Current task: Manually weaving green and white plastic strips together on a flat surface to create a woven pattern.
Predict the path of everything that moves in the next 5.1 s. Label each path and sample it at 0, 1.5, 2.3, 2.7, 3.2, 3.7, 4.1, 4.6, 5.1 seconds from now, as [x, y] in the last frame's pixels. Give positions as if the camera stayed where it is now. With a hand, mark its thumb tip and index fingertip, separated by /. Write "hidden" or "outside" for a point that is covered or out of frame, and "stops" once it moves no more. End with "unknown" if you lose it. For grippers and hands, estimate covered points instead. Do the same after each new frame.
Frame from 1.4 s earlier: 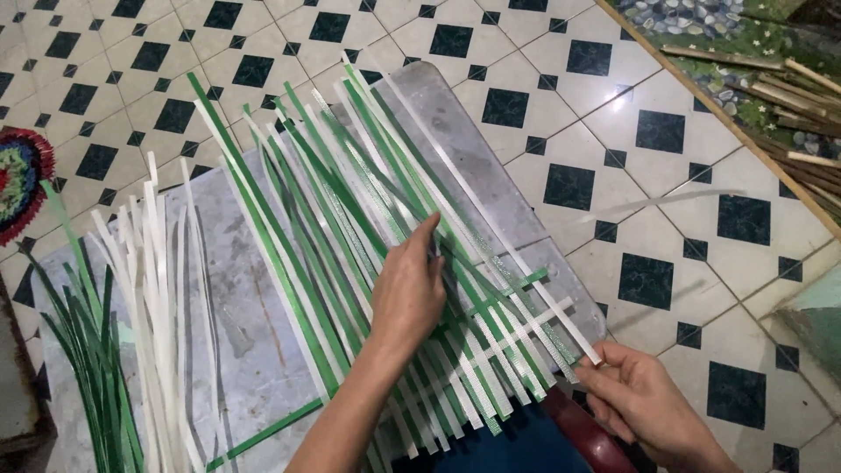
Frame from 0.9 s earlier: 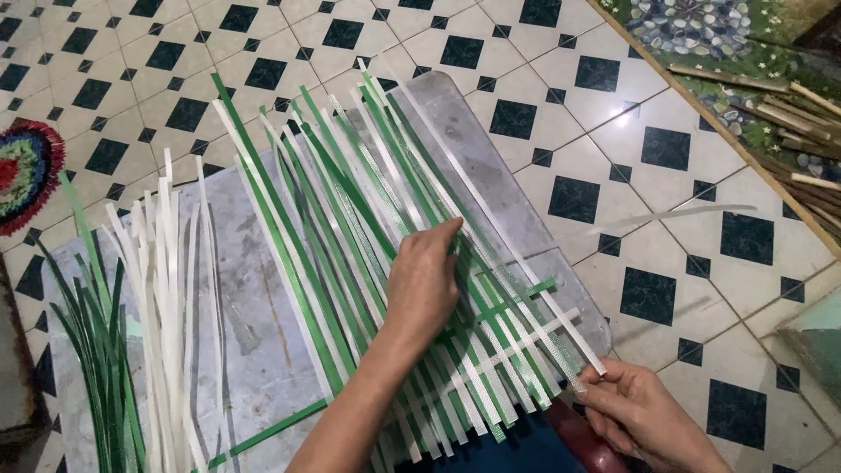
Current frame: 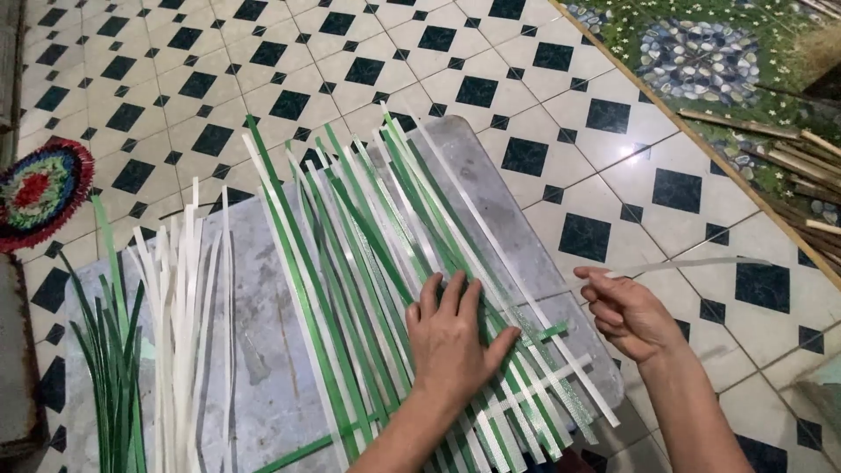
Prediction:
translucent white plastic strip: [639, 269] [665, 289] [672, 307] [672, 310] [673, 297] [683, 305] [695, 307] stops
left hand: [517, 329]/[476, 278] [459, 320]/[482, 267] [465, 318]/[489, 287] [464, 331]/[491, 277] [468, 326]/[490, 274] [458, 299]/[477, 262] [468, 301]/[489, 254] [465, 281]/[478, 261] [461, 283]/[477, 265]
right hand: [592, 278]/[577, 273] [592, 295]/[588, 286] [599, 302]/[598, 293] [598, 301]/[601, 297] [590, 298]/[589, 292] [593, 299]/[596, 296] stops

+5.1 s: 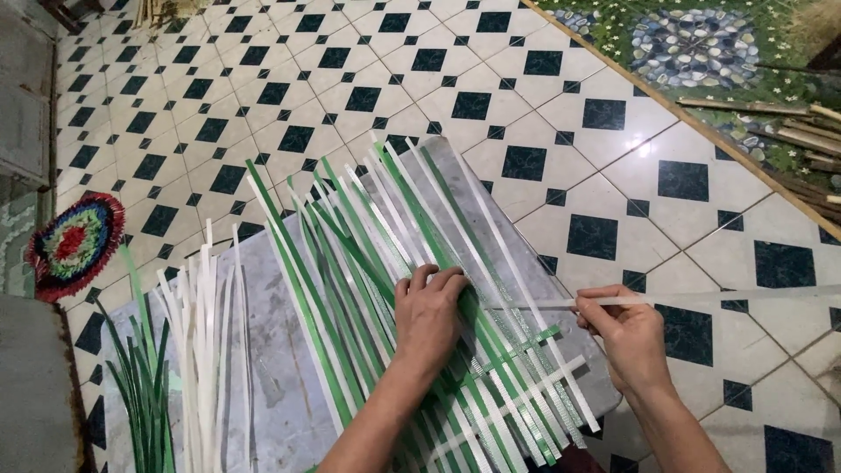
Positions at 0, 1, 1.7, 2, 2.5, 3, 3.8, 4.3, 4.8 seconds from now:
translucent white plastic strip: [657, 298] [661, 297] [662, 298] [666, 298] [653, 299] [639, 297] [632, 297] [637, 301] [632, 284]
left hand: [450, 294]/[464, 275] [462, 263]/[444, 259] [464, 254]/[444, 266] [448, 246]/[452, 244] [460, 263]/[466, 254] [466, 264]/[467, 252] [450, 272]/[460, 266] [446, 265]/[452, 268] [458, 267]/[460, 260]

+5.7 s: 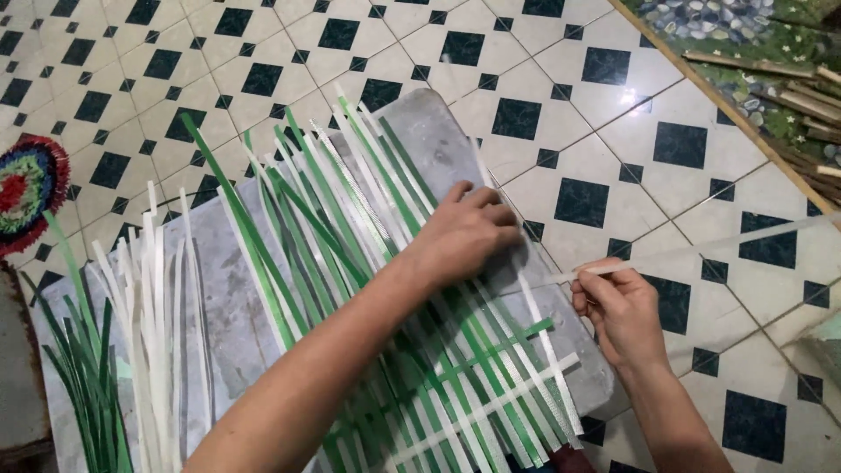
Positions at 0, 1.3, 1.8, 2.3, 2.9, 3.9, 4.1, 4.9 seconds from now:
translucent white plastic strip: [657, 258] [636, 263] [639, 286] [638, 286] [637, 277] [642, 285] stops
white plastic strip: [518, 268] [492, 269] stops
left hand: [511, 246]/[519, 244] [432, 262]/[434, 259] [441, 271]/[441, 260] [438, 265]/[450, 252] [438, 267]/[447, 256] [440, 278]/[432, 266] [445, 299]/[435, 281] [438, 303]/[439, 301]
right hand: [582, 275]/[580, 271] [581, 268]/[583, 264] [589, 283]/[592, 275] [588, 286]/[587, 279] [574, 283]/[575, 276] [579, 286]/[580, 279] [578, 286]/[581, 280] [575, 291]/[577, 283]

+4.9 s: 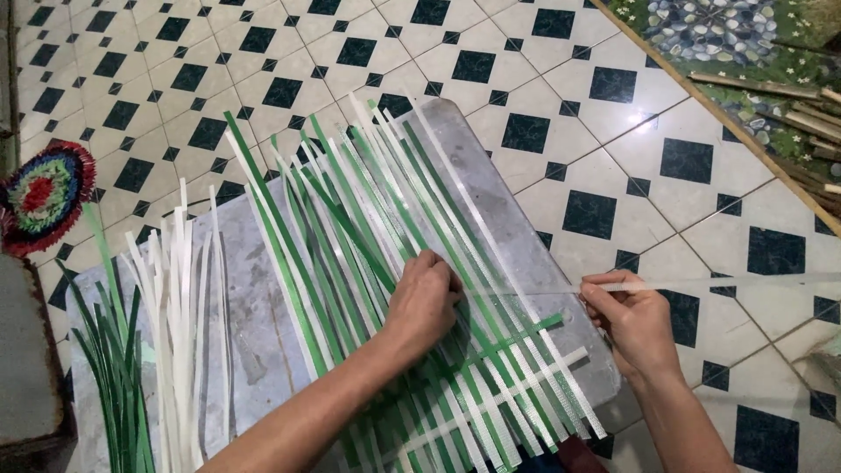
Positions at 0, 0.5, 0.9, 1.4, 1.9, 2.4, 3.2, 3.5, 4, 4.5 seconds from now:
translucent white plastic strip: [652, 285] [645, 273] [638, 273] [626, 269] [626, 272] [630, 285] [625, 264] stops
left hand: [451, 298]/[452, 297] [440, 292]/[446, 284] [422, 254]/[434, 243] [442, 249]/[444, 240] [439, 272]/[442, 262] [446, 282]/[454, 269] [438, 278]/[442, 259] [435, 281]/[438, 269] [429, 283]/[434, 269] [432, 281]/[443, 267]
right hand: [583, 290]/[585, 282] [598, 272]/[593, 268] [593, 274]/[592, 275] [591, 272]/[592, 270] [594, 272]/[593, 271] [595, 279]/[594, 278] [583, 269]/[581, 266] stops

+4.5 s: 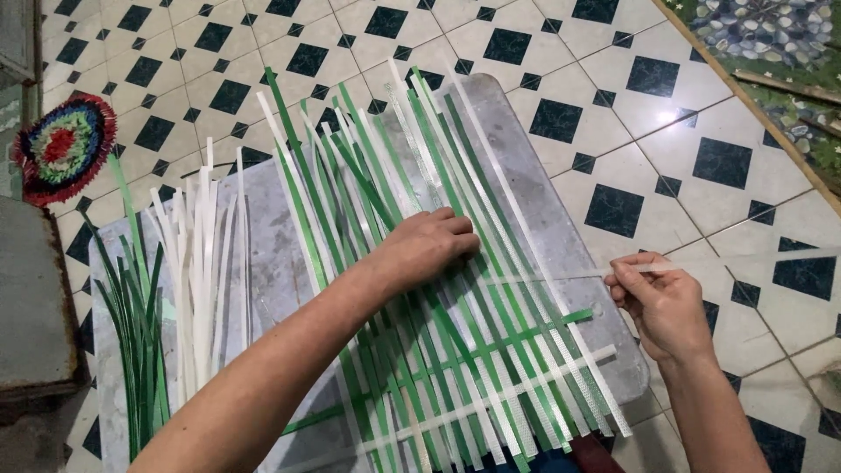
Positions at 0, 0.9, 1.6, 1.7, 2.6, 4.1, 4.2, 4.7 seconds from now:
translucent white plastic strip: [662, 267] [665, 269] [662, 274] [661, 272] [665, 271] [644, 267] stops
left hand: [460, 265]/[472, 251] [463, 262]/[463, 260] [465, 269]/[468, 260] [465, 268]/[469, 260] [466, 289]/[468, 292] [444, 234]/[453, 229] [440, 240]/[447, 241] [447, 274]/[456, 254]

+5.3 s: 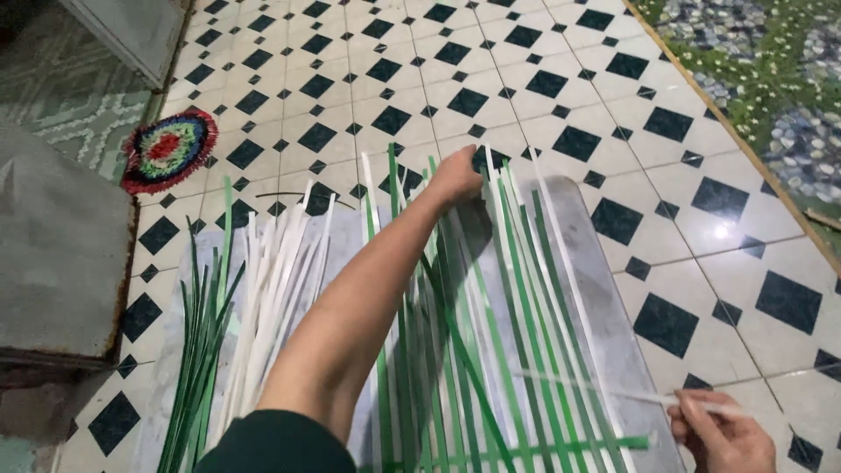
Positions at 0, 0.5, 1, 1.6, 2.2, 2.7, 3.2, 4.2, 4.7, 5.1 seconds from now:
translucent white plastic strip: [696, 406] [695, 404] [694, 405] [689, 401] [690, 399] [698, 399] [704, 400] [715, 405] stops
left hand: [469, 178]/[472, 144] [489, 183]/[487, 152] [483, 178]/[489, 169] [486, 194]/[489, 193] [483, 194]/[482, 194] [511, 240]/[504, 242] [512, 332]/[506, 317] [493, 330]/[492, 325] stops

